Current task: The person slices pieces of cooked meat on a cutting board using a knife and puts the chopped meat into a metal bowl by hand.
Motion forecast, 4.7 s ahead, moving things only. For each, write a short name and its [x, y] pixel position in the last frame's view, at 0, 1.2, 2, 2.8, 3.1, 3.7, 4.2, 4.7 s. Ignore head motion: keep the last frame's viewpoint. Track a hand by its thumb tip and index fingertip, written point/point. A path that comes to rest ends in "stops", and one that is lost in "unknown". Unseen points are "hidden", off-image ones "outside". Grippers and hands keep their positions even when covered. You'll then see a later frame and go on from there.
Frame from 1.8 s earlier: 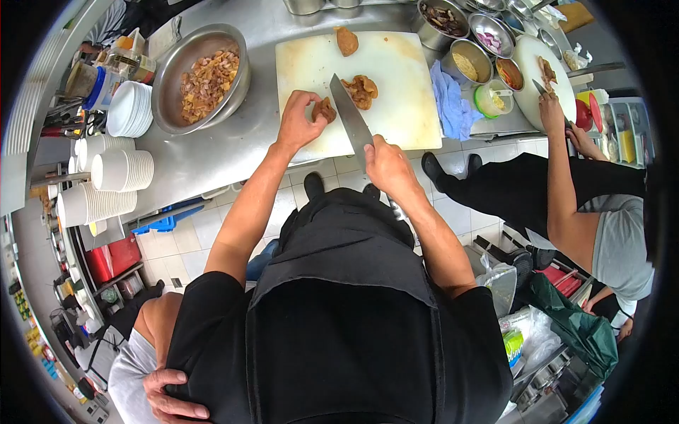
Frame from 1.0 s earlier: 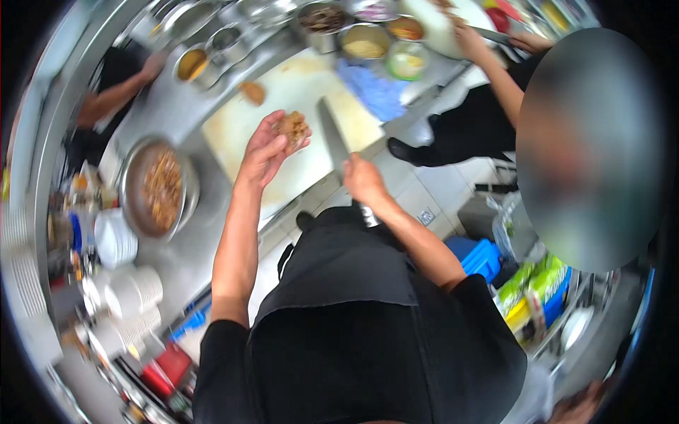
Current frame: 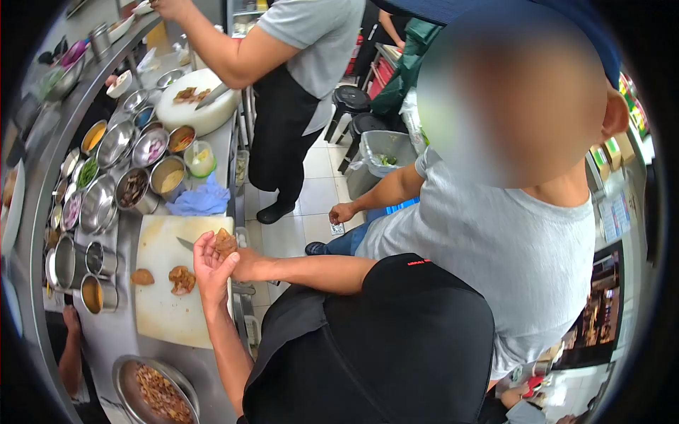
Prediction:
large steel kitchen knife: [191, 247] [212, 258] [207, 256] [198, 302] [207, 304] [196, 304] [192, 310] [206, 309]
small brown piece of cooked meat: [224, 244] [192, 304] [174, 309] [192, 314] [200, 315] [197, 315] [198, 311] [197, 309]
left hand: [235, 253]/[211, 228] [205, 310]/[180, 298] [173, 323]/[162, 300] [194, 320]/[182, 318] [200, 315]/[192, 313] [198, 318]/[186, 318] [203, 317]/[197, 316] [201, 320]/[194, 317]
right hand: [229, 266]/[226, 264] [227, 261]/[229, 253] [228, 259]/[228, 250] [217, 297]/[220, 291] [235, 295]/[231, 291] [221, 294]/[218, 290] [213, 303]/[210, 300] [230, 296]/[228, 293]

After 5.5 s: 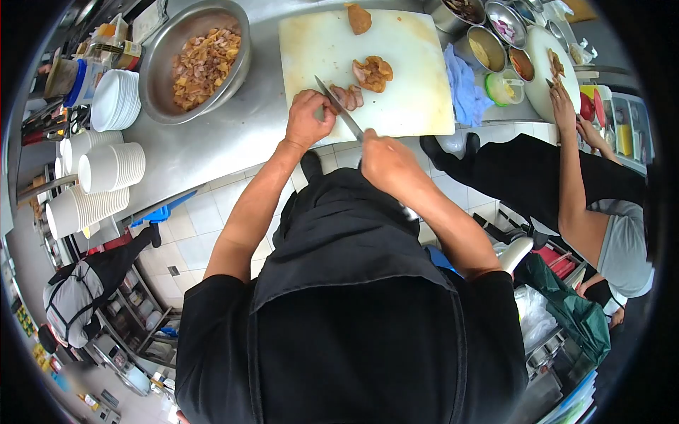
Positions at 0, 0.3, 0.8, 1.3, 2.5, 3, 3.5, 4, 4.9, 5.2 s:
large steel kitchen knife: [347, 119] [348, 100] [393, 101] [363, 111] [350, 103] [327, 93] [339, 120] [369, 97] [333, 115] [306, 84]
small brown piece of cooked meat: [339, 100] [337, 102] [347, 104] [333, 103] [325, 106] [324, 104] [331, 95] [329, 95] [311, 87] hidden
left hand: [326, 106]/[327, 101] [322, 108]/[323, 96] [333, 109]/[359, 103] [339, 112]/[330, 76] [322, 110]/[319, 92] [323, 111]/[323, 101] [318, 110]/[316, 103] [330, 116]/[317, 81] [323, 73]/[315, 58] [199, 37]/[192, 33]
right hand: [372, 151]/[374, 146] [366, 120]/[371, 119] [408, 123]/[414, 122] [379, 132]/[385, 133] [375, 133]/[378, 132] [348, 118]/[349, 110] [365, 150]/[367, 142] [386, 108]/[391, 106] [334, 126]/[336, 134] [324, 99]/[336, 103]

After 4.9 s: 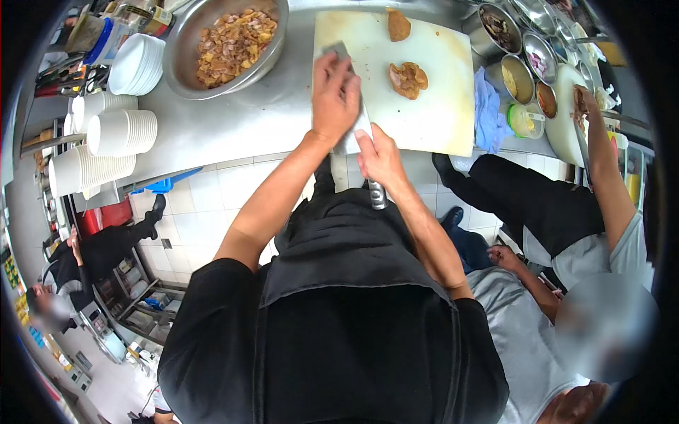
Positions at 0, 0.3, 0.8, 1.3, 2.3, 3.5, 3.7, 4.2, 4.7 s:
large steel kitchen knife: [359, 119] [340, 84] [445, 130] [449, 139] [404, 132] [392, 100] [397, 99] [399, 132] [381, 107]
large golden-brown piece of cooked meat: [407, 79] [407, 79] [407, 79] [403, 80] [388, 103] [395, 110] [391, 111] stops
left hand: [356, 74]/[350, 58] [236, 15]/[229, 9] [393, 83]/[389, 61] [402, 90]/[397, 60] [370, 103]/[376, 89] [374, 115]/[380, 101] [371, 117]/[374, 98] [368, 113]/[375, 98] [366, 113]/[369, 102]
right hand: [357, 130]/[358, 139] [356, 102]/[366, 109] [445, 150]/[449, 151] [455, 154]/[453, 157] [414, 161]/[419, 164] [399, 138]/[404, 131] [407, 135]/[412, 127] [414, 162]/[419, 162] [395, 146]/[398, 137]

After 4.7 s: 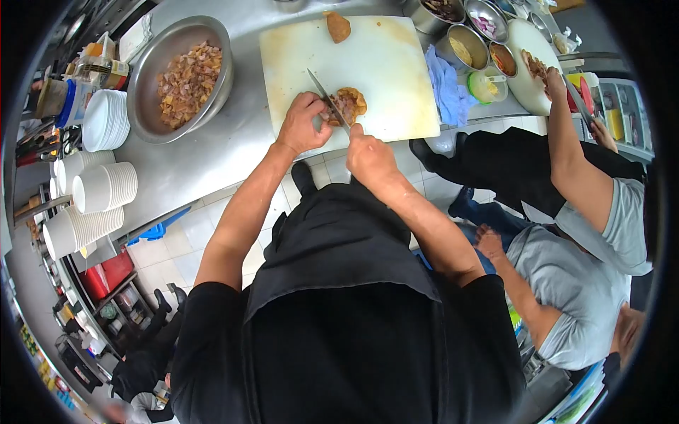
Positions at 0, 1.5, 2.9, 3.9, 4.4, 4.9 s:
large steel kitchen knife: [335, 109] [334, 119] [355, 123] [338, 114] [336, 122] [389, 115]
large golden-brown piece of cooked meat: [345, 107] [353, 105] [373, 88] stops
left hand: [323, 119]/[323, 107] [322, 122]/[323, 114] [333, 119]/[334, 100] [327, 125]/[325, 114] [322, 125]/[321, 116] [316, 104]/[315, 85]
right hand: [357, 143]/[359, 134] [349, 154]/[353, 146] [375, 143]/[376, 139] [363, 145]/[365, 138] [359, 148]/[361, 142] [407, 127]/[413, 127]

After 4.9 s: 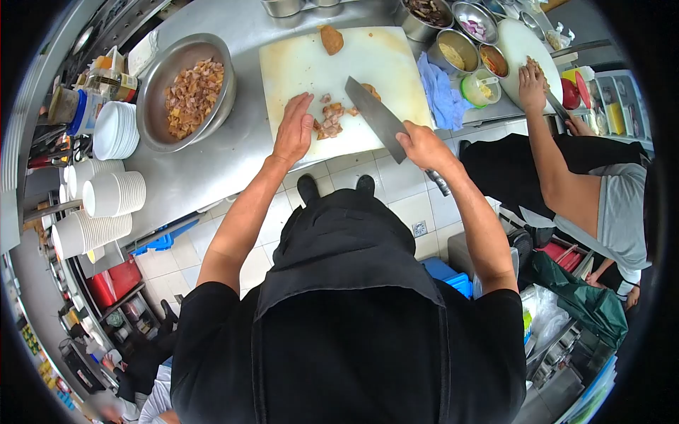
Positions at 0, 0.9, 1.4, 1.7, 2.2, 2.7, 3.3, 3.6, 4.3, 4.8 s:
large steel kitchen knife: [382, 121] [301, 110] [395, 153] [396, 159] [401, 142] [357, 141] [350, 133] [341, 131] [335, 129] [322, 117]
large golden-brown piece of cooked meat: [371, 93] [371, 93] [371, 93] [371, 93] [368, 99] [319, 118] [322, 130] [325, 131] [322, 130] [319, 128]
left hand: [311, 113]/[311, 96] [175, 74]/[162, 66] [444, 102]/[450, 101] [441, 100]/[444, 98] [358, 92]/[364, 72] [307, 118]/[309, 109] [316, 126]/[319, 118] [316, 126]/[319, 120] [315, 131]/[316, 121] [312, 132]/[312, 120]
right hand: [400, 131]/[406, 132] [330, 134]/[340, 135] [401, 173]/[405, 174] [403, 172]/[406, 174] [410, 158]/[408, 163] [373, 160]/[375, 163] [370, 155]/[377, 153] [368, 157]/[369, 150] [363, 151]/[365, 147] [341, 135]/[347, 131]

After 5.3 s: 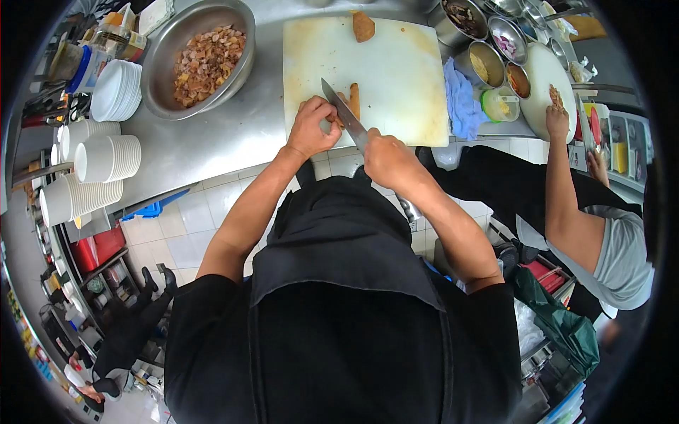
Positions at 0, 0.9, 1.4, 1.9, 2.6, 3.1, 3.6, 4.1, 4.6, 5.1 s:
large steel kitchen knife: [350, 122] [356, 108] [346, 121] [339, 122] [408, 127] [411, 130] [410, 129] [412, 129] [359, 114] [353, 110]
large golden-brown piece of cooked meat: [342, 110] [362, 97] [362, 97] [362, 97] [362, 97] [362, 97] [362, 97] [362, 99] [352, 102] [353, 104]
left hand: [332, 121]/[334, 113] [331, 121]/[334, 106] [328, 115]/[328, 111] [323, 118]/[324, 114] [334, 108]/[348, 103] [198, 57]/[200, 45] [299, 97]/[307, 94] [346, 115]/[359, 107] [335, 119]/[333, 115] [330, 123]/[328, 116]
right hand: [374, 150]/[376, 142] [372, 135]/[380, 134] [366, 146]/[368, 141] [360, 142]/[364, 137] [415, 147]/[422, 150] [417, 146]/[421, 154] [417, 147]/[421, 155] [419, 149]/[423, 154] [381, 153]/[384, 150] [374, 146]/[378, 141]

